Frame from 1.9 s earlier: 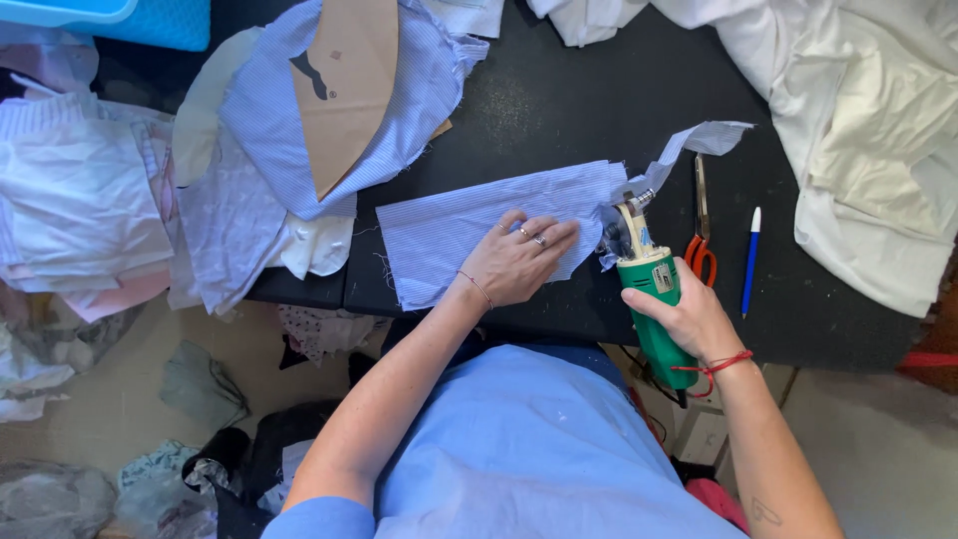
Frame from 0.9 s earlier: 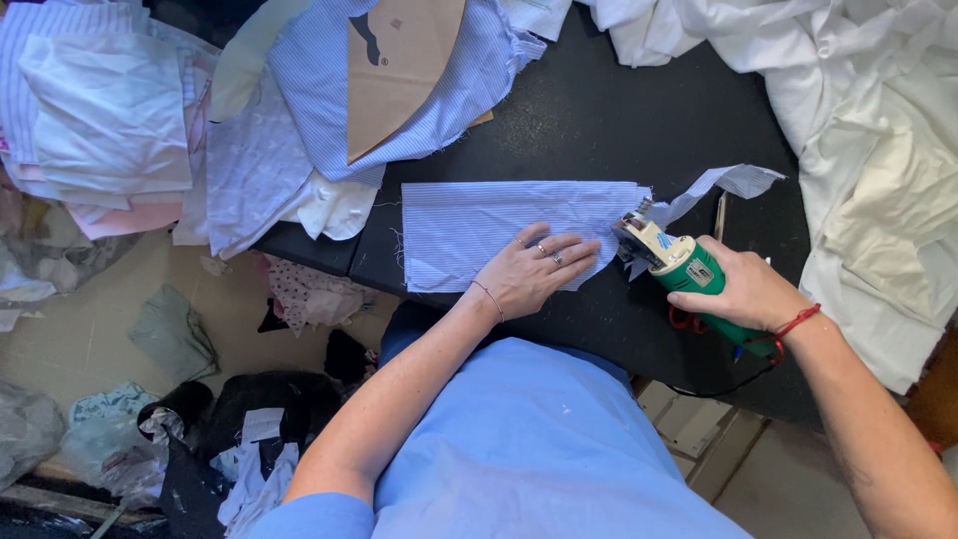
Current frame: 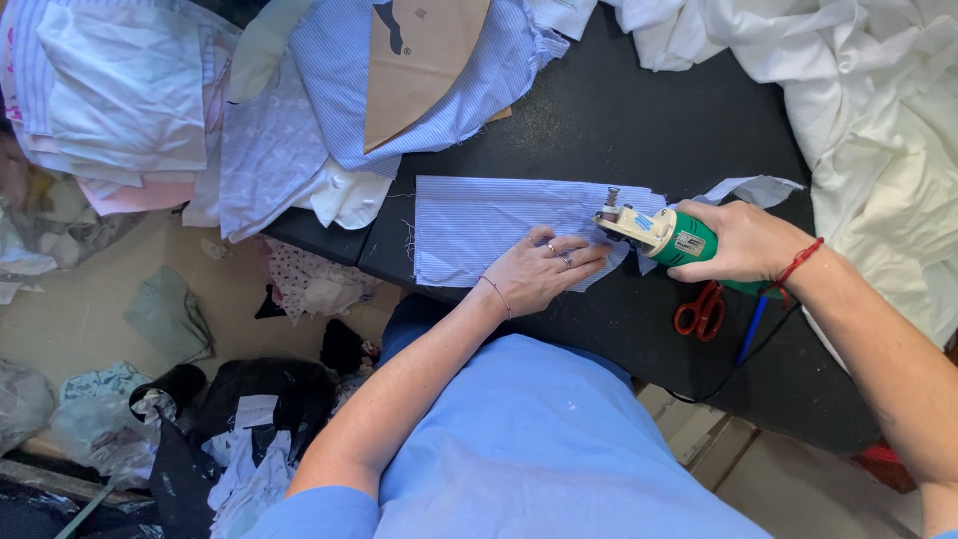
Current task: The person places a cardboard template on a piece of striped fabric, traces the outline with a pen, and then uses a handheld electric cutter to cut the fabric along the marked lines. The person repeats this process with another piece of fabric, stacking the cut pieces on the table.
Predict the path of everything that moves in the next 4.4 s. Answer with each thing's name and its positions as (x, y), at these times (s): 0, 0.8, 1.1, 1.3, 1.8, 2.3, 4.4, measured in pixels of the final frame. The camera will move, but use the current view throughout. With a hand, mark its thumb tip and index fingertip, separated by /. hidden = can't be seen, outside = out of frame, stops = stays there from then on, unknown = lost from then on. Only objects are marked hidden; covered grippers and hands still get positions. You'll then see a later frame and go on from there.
green electric fabric cutter: (689, 244) (651, 239) (642, 242) (632, 246) (606, 250) (589, 227) hidden
blue striped fabric piece with curved edge: (516, 229) (517, 231) (517, 232) (516, 233) (517, 232) (516, 233) (494, 265)
left hand: (562, 271)/(603, 259) (557, 249)/(562, 249) (516, 223)/(524, 195) (517, 223)/(524, 194) (517, 223)/(523, 193) (516, 224)/(523, 193) (356, 204)/(362, 202)
right hand: (675, 276)/(668, 227) (628, 273)/(637, 221) (619, 271)/(630, 223) (602, 272)/(622, 228) (564, 260)/(594, 224) (549, 231)/(586, 205) (731, 358)/(751, 345)

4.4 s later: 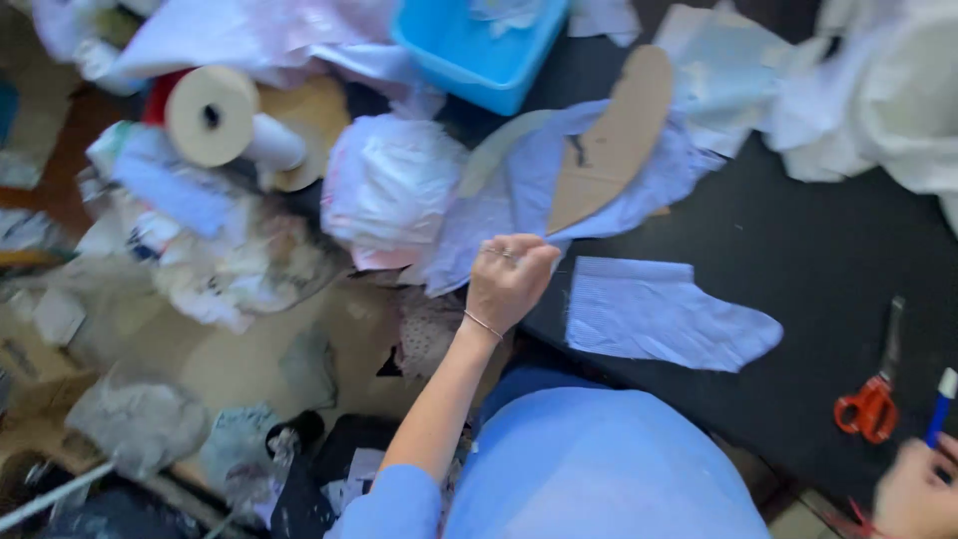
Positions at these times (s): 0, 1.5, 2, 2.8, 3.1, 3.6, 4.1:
green electric fabric cutter: hidden hidden outside (779, 478) (773, 493) (770, 459) (774, 454)
blue striped fabric piece with curved edge: (662, 314) (803, 273) (790, 280) (771, 269) (774, 269) (767, 265) (765, 265)
left hand: (546, 258)/(553, 256) (724, 326)/(726, 322) (758, 334)/(774, 260) (753, 352)/(763, 278) (748, 334)/(761, 280) (748, 352)/(760, 278) (746, 354)/(759, 277)
right hand: (911, 448)/(936, 437) outside (957, 475)/outside (740, 465)/(771, 462) (734, 483)/(768, 480) (735, 441)/(767, 450) (739, 437)/(771, 444)

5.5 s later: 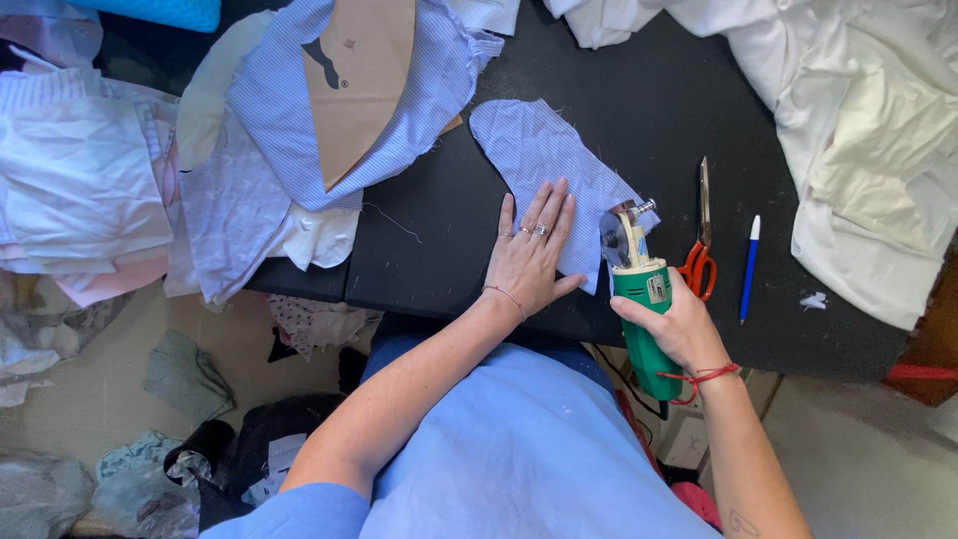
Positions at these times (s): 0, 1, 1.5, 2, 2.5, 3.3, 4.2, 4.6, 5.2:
green electric fabric cutter: (644, 298) (646, 231) (638, 197) (630, 175) (622, 152) (601, 111) (824, 255) (828, 323) (809, 331)
blue striped fabric piece with curved edge: (561, 189) (550, 188) (546, 189) (552, 198) (549, 199) (547, 196) (544, 198) (546, 203) (558, 234)
left hand: (583, 280)/(574, 196) (581, 281)/(573, 195) (586, 273)/(567, 195) (547, 202)/(526, 128) (547, 199)/(516, 115) (548, 201)/(501, 108) (506, 140)/(491, 90) (507, 145)/(506, 136) (565, 223)/(558, 202)
right hand: (606, 302)/(640, 283) (609, 246)/(637, 217) (603, 221)/(632, 183) (595, 201)/(622, 161) (594, 185)/(618, 143) (580, 156)/(593, 104) (781, 264)/(844, 247) (781, 321)/(851, 333) (593, 261)/(633, 180)

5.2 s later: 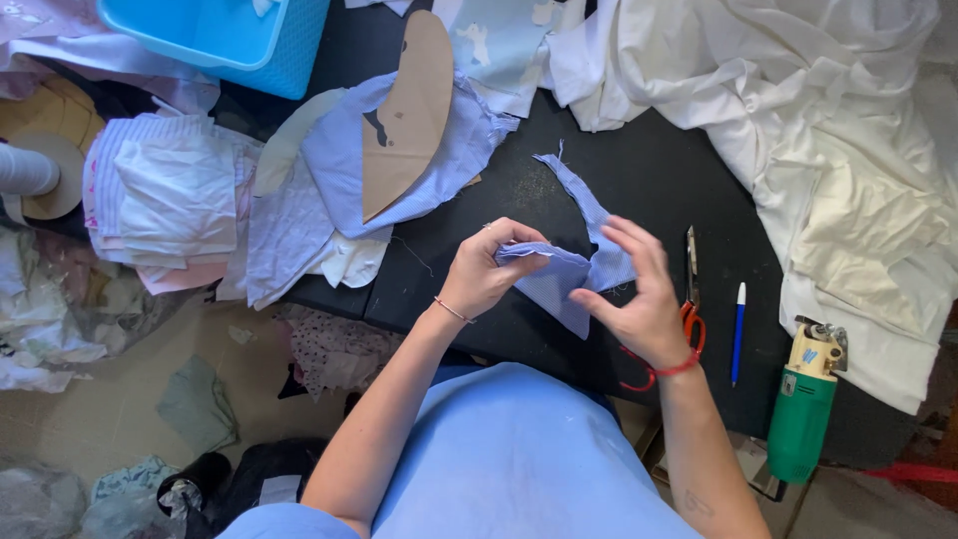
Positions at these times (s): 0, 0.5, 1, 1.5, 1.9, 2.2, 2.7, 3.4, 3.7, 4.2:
blue striped fabric piece with curved edge: (549, 277) (525, 288) (551, 309) (524, 319) (365, 289) (281, 206) (267, 202) stops
tapered striped fabric scrap: (599, 225) (599, 225) (599, 225) (599, 225) (599, 225) (599, 225) (550, 258) outside hidden hidden
curved cardboard template: (412, 115) (412, 115) (412, 115) (412, 115) (412, 115) (412, 115) (412, 115) (412, 115) (412, 115) (556, 83)
left hand: (549, 259)/(543, 243) (526, 278)/(519, 263) (553, 322)/(552, 335) (491, 320)/(495, 313) (286, 277)/(278, 271) (229, 153)/(236, 153) (405, 273)/(411, 251) outside (88, 218)/(76, 210) (409, 230)/(396, 184)
right hand: (570, 291)/(603, 228) (527, 292)/(532, 279) (568, 302)/(577, 316) (504, 346)/(500, 310) (446, 330)/(434, 320) (539, 253)/(540, 239) (559, 267)/(570, 261) (413, 260)/(411, 227) (436, 213)/(445, 188) (532, 150)/(574, 135)

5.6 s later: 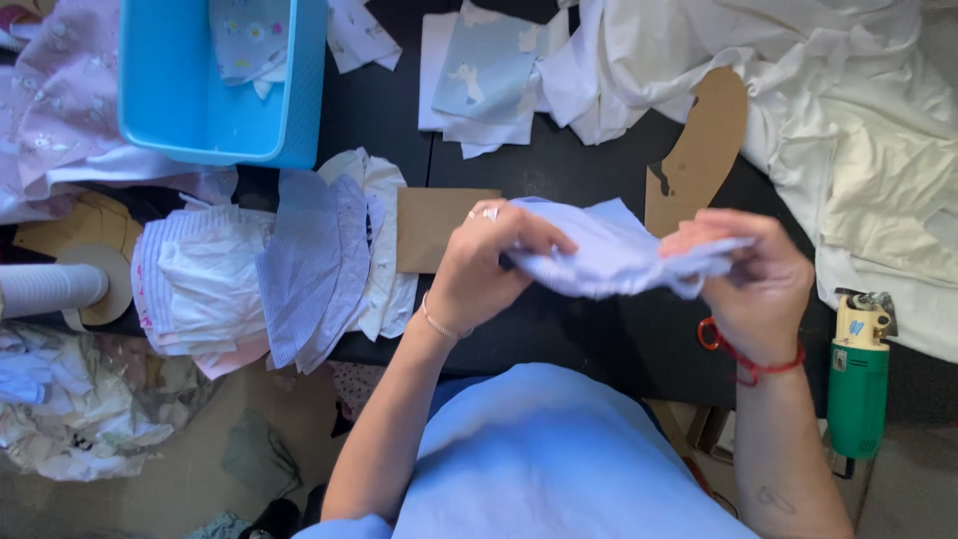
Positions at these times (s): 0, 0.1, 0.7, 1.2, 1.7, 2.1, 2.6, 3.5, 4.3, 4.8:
wide blue striped fabric piece: (614, 252) (591, 255) (576, 297) (563, 302) (562, 302) (561, 303) (557, 312) (558, 314) (580, 292) (585, 283)
left hand: (534, 253)/(538, 256) (541, 285)/(543, 295) (520, 316)/(546, 306) (534, 280)/(550, 245) (517, 255)/(501, 245) (530, 355)/(532, 330) (514, 381)/(513, 371) (524, 385)/(509, 394) (506, 279)/(497, 261) (578, 383)/(563, 355)
right hand: (675, 259)/(702, 222) (638, 300)/(652, 282) (622, 354)/(607, 342) (576, 359)/(567, 356) (554, 294)/(548, 286) (505, 242)/(510, 237) (502, 234)/(511, 235) (596, 401)/(614, 399) (650, 332)/(669, 312) (621, 393)/(621, 357)

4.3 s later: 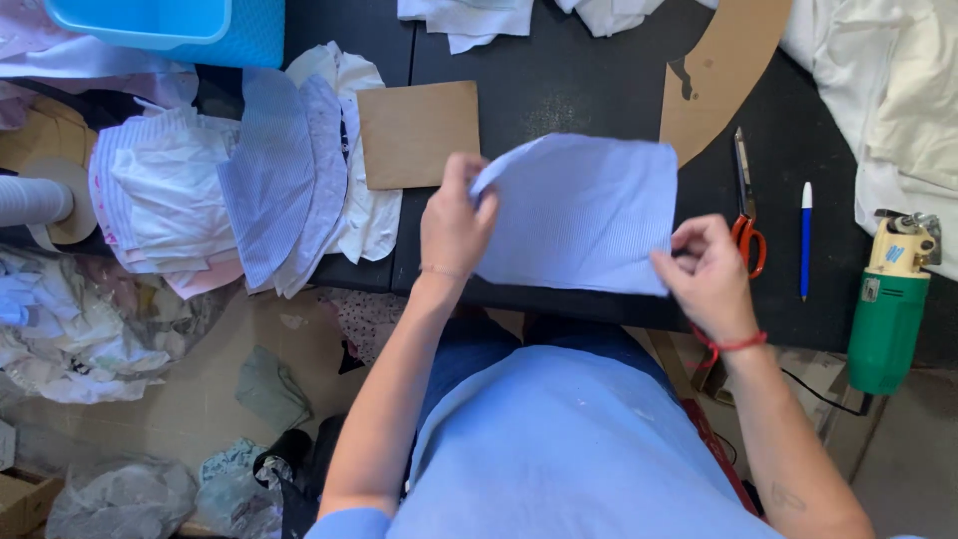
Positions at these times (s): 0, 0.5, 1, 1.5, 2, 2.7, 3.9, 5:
wide blue striped fabric piece: (578, 214) (587, 207) (568, 202) (568, 170) (561, 166) stops
rectangular cardboard template: (419, 135) (419, 135) (419, 135) (419, 135) (419, 135) (419, 135) (416, 138) (569, 180)
left hand: (491, 194)/(482, 173) (572, 314)/(556, 284) (553, 291)/(539, 293) (507, 183)/(495, 162) (550, 177)/(566, 163) (547, 183)/(563, 175) (396, 169)/(341, 135) (520, 203)/(504, 183)
right hand: (653, 258)/(677, 235) (618, 326)/(620, 287) (621, 304)/(622, 297) (626, 155)/(623, 145) (625, 155)/(629, 130) (631, 146)/(629, 143) (605, 190)/(591, 179) (606, 176)/(631, 144)

